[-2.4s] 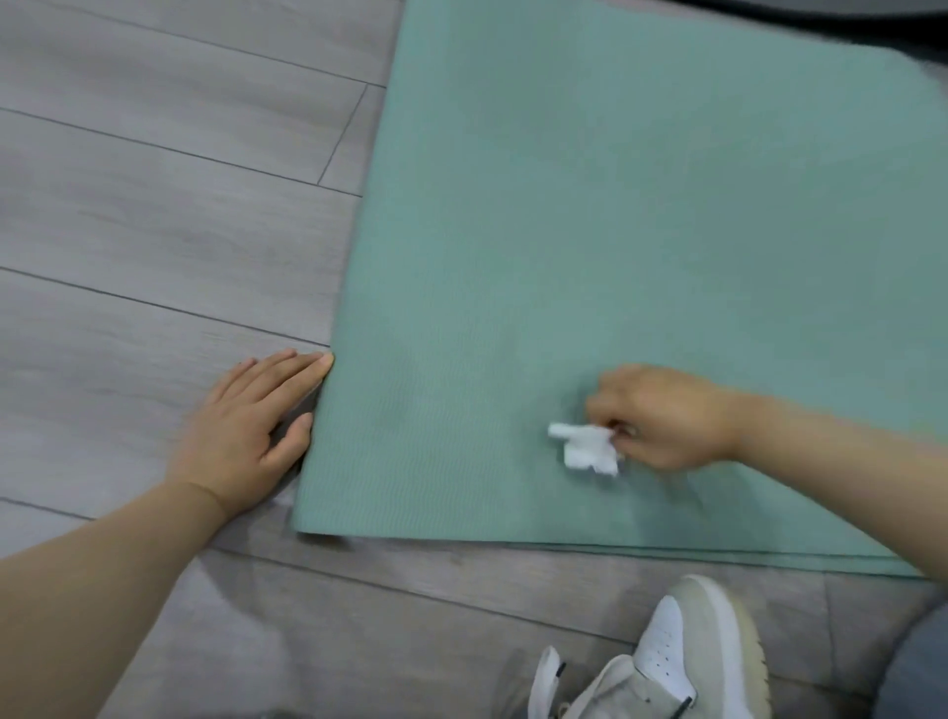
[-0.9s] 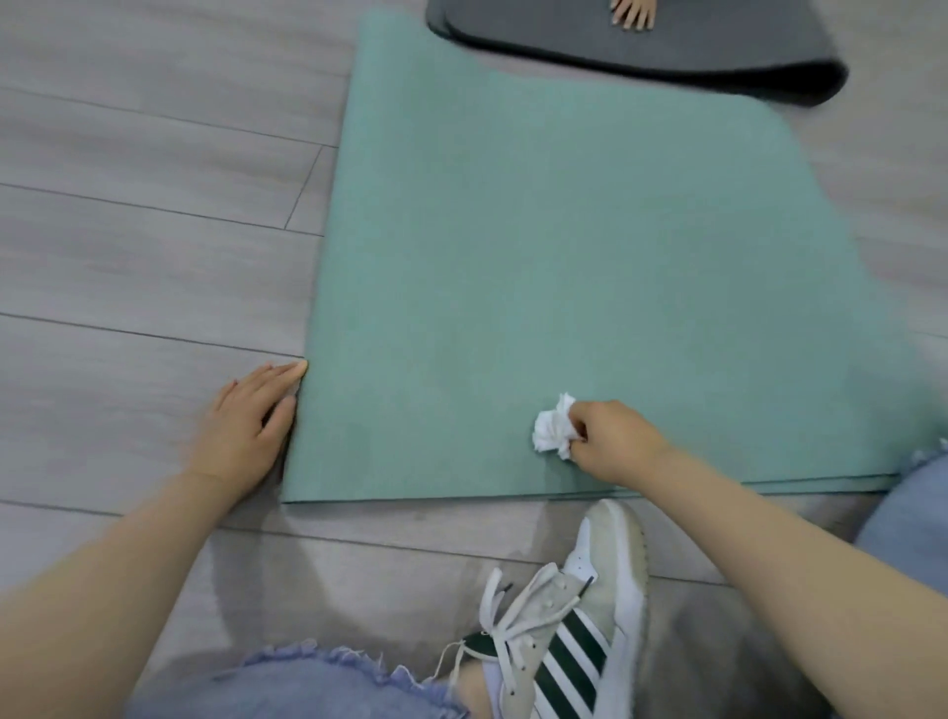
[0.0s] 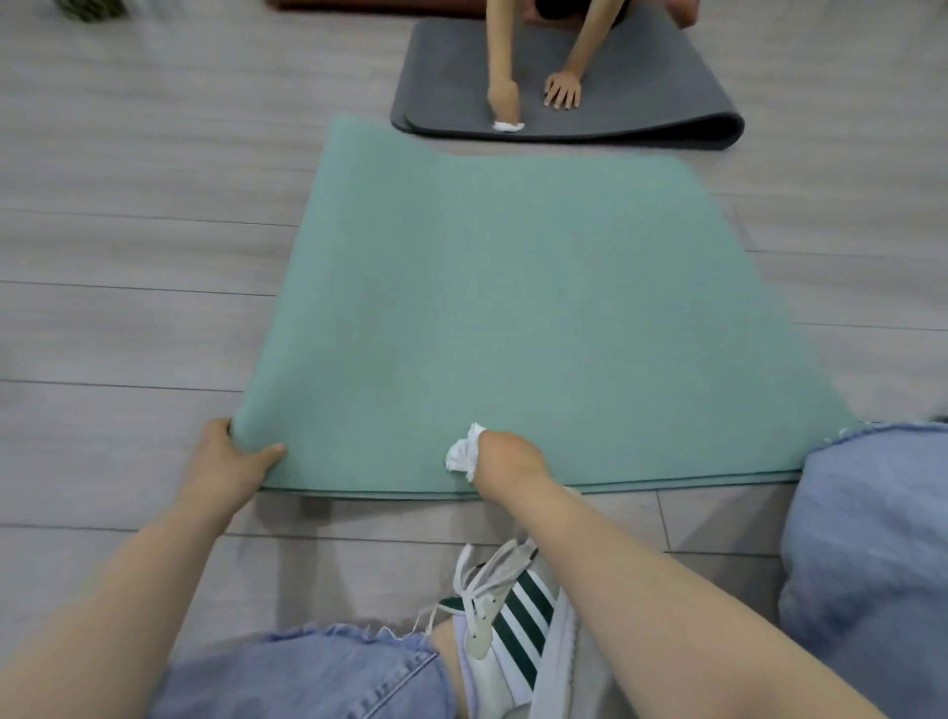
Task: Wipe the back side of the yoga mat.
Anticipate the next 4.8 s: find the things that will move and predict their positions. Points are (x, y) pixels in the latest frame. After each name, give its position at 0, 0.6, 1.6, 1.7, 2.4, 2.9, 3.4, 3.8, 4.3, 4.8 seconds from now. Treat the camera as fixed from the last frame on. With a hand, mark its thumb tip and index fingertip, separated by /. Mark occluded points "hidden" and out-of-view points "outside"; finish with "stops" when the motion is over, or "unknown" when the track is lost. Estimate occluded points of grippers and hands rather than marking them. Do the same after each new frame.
folded green yoga mat: (526, 297) (441, 325) (409, 318) stops
crumpled white wipe: (467, 452) (317, 488) (533, 361) (528, 356) (384, 335) (464, 322) (345, 358) (525, 325) (573, 337) (446, 354)
left hand: (284, 450)/(250, 436) (99, 466)/(47, 449) (356, 455)/(356, 426) (351, 453)/(355, 426) (345, 456)/(354, 427) (344, 457)/(355, 428) (344, 457)/(354, 428) (344, 458)/(353, 431) (344, 459)/(353, 436) (343, 461)/(350, 439)
right hand: (476, 471)/(474, 447) (339, 508)/(337, 483) (533, 368)/(546, 369) (530, 365)/(541, 362) (392, 338)/(403, 332) (457, 318)/(476, 331) (364, 363)/(354, 350) (521, 329)/(529, 329) (570, 332)/(584, 345) (438, 356)/(449, 348)

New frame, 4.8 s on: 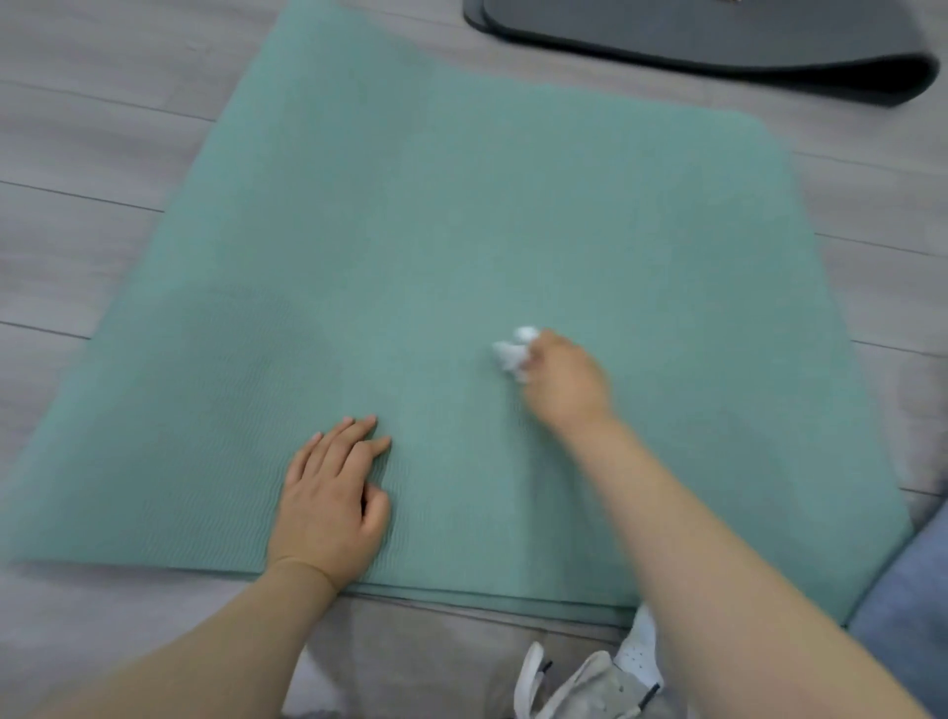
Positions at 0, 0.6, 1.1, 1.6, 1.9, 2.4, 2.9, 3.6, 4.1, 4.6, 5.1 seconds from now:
crumpled white wipe: (517, 353) (541, 367) (417, 411) (387, 436) (646, 444) (604, 466) (518, 498) (577, 549) (412, 555) (451, 559) (461, 304)
right hand: (509, 356)/(521, 343) (534, 370)/(541, 362) (431, 420)/(429, 388) (386, 446)/(388, 437) (644, 452)/(660, 447) (623, 484)/(629, 456) (535, 512)/(529, 472) (573, 550)/(572, 506) (430, 561)/(421, 512) (465, 562)/(460, 540) (469, 315)/(466, 307)

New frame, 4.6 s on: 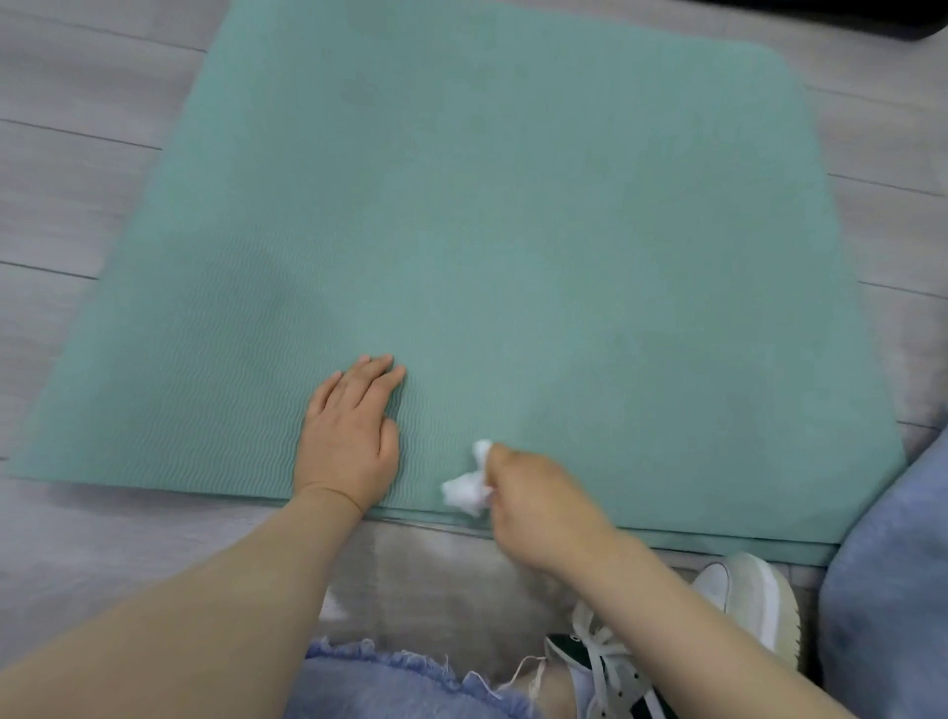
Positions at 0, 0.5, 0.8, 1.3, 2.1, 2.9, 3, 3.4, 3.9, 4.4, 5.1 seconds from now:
crumpled white wipe: (471, 483) (473, 243) (445, 497) (444, 408) (521, 477) (513, 457) (515, 464) (507, 448) (548, 551) (543, 382) (579, 472)
right hand: (484, 485)/(479, 466) (482, 254)/(478, 246) (474, 493)/(469, 492) (463, 403)/(462, 399) (539, 474)/(526, 471) (522, 446)/(532, 453) (521, 456)/(519, 436) (540, 450)/(529, 444) (564, 548)/(556, 547) (557, 385)/(554, 379) (607, 478)/(598, 474)

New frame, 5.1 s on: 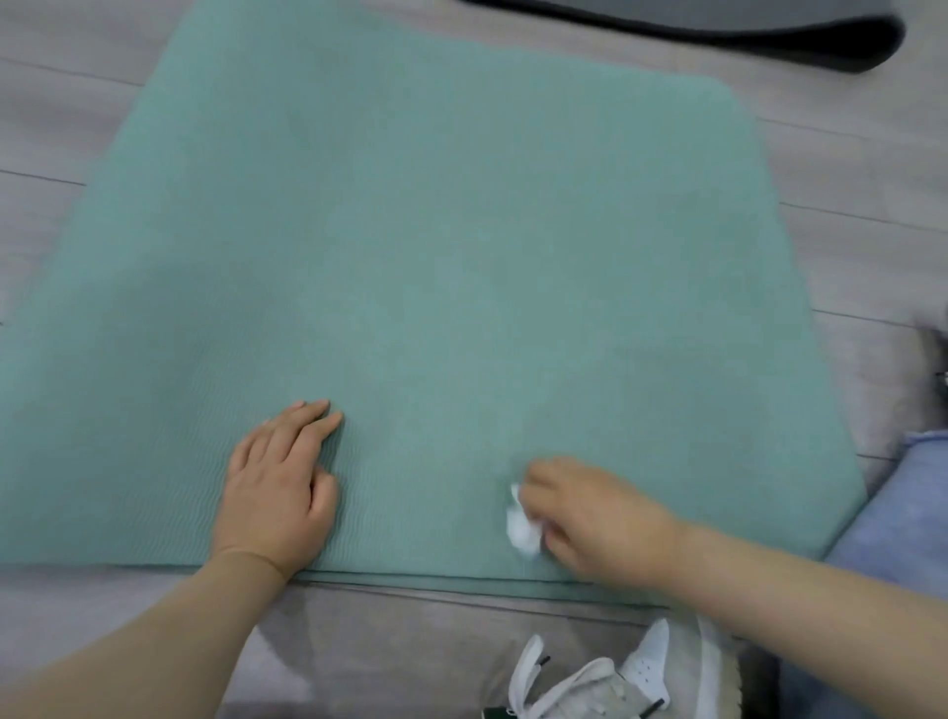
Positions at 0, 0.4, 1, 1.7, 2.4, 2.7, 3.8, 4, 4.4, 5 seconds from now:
folded green yoga mat: (422, 279) (422, 279) (422, 279) (422, 279) (422, 279) (453, 289) (411, 271) stops
crumpled white wipe: (523, 525) (599, 277) (577, 357) (558, 565) (555, 566) (567, 528) (651, 371) (494, 350) (705, 337) (699, 336)
left hand: (317, 473)/(332, 422) (317, 473)/(332, 423) (317, 471)/(332, 421) (327, 476)/(333, 435) (464, 597)/(452, 515) (423, 563)/(469, 516) (451, 489)/(462, 428) (458, 471)/(464, 408) (450, 460)/(463, 410) (442, 454)/(460, 411)
right hand: (552, 531)/(543, 527) (603, 280)/(607, 271) (576, 355)/(575, 352) (589, 553)/(570, 547) (583, 569)/(569, 553) (599, 534)/(588, 525) (664, 386)/(661, 382) (517, 365)/(509, 361) (715, 359)/(717, 352) (706, 351)/(710, 351)

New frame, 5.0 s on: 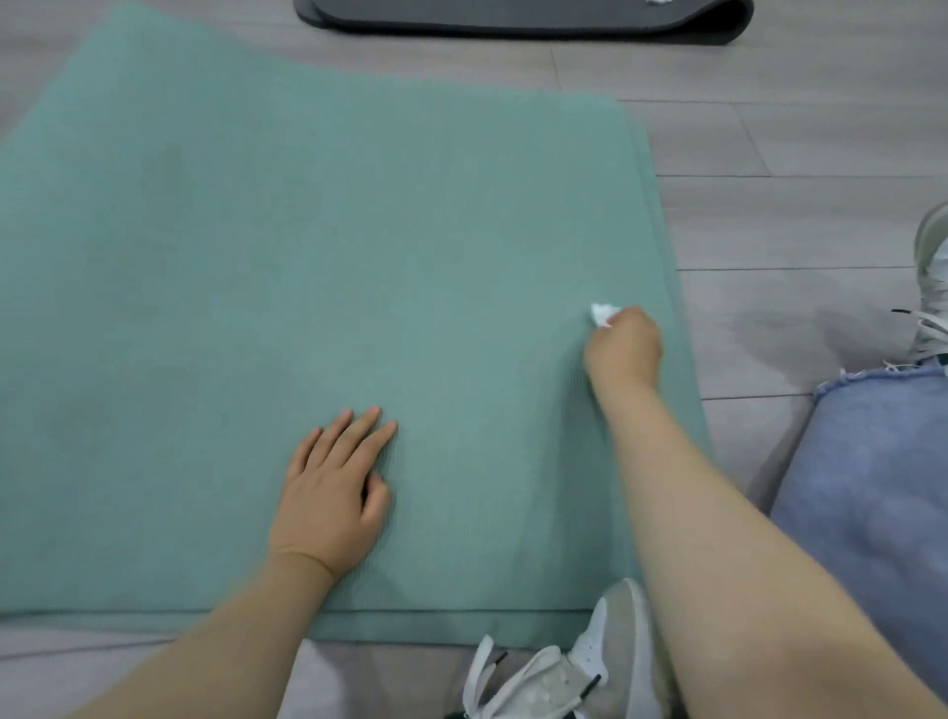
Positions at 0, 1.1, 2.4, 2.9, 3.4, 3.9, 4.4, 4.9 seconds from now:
crumpled white wipe: (604, 314) (670, 365) (617, 417) (636, 429) (406, 472) (648, 436) (652, 443) (413, 508)
right hand: (611, 327)/(618, 326) (683, 389)/(689, 374) (631, 441)/(634, 421) (655, 440)/(653, 422) (426, 475)/(421, 459) (654, 452)/(656, 454) (668, 458)/(668, 447) (429, 515)/(423, 494)

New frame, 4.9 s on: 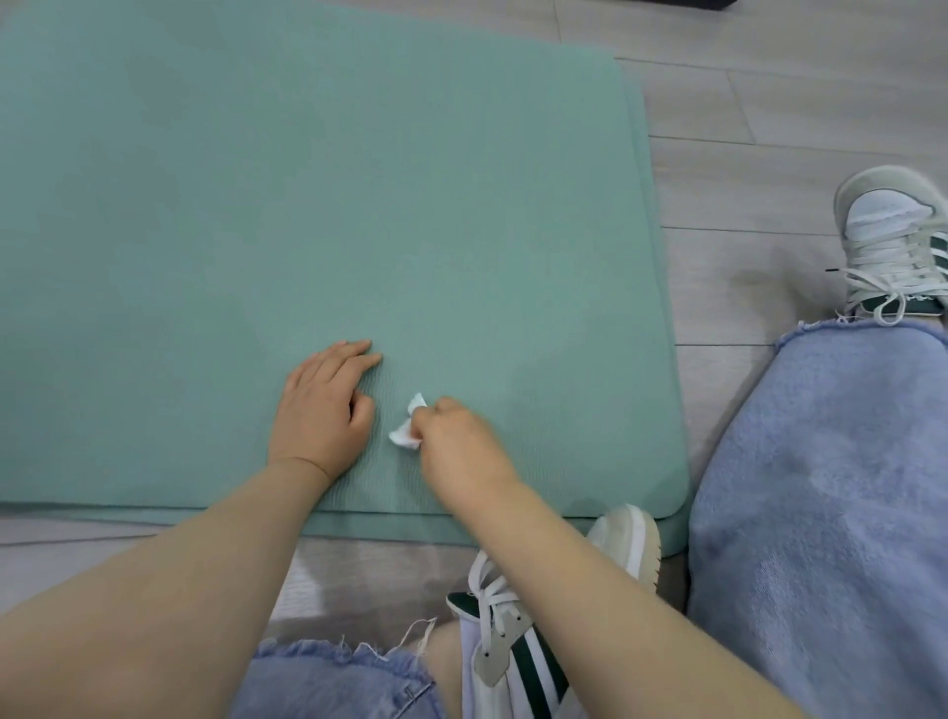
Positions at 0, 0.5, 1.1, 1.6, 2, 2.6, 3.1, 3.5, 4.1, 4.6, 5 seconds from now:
crumpled white wipe: (409, 424) (414, 404) (549, 404) (646, 451) (462, 445) (426, 471) (453, 480) (646, 498) (483, 448) (473, 455) (504, 264)
right hand: (424, 430)/(418, 414) (434, 413)/(432, 406) (561, 423)/(562, 407) (652, 435)/(665, 436) (445, 460)/(444, 449) (428, 498)/(414, 481) (447, 493)/(436, 474) (634, 471)/(646, 464) (485, 431)/(477, 430) (487, 454)/(473, 443) (520, 255)/(524, 250)

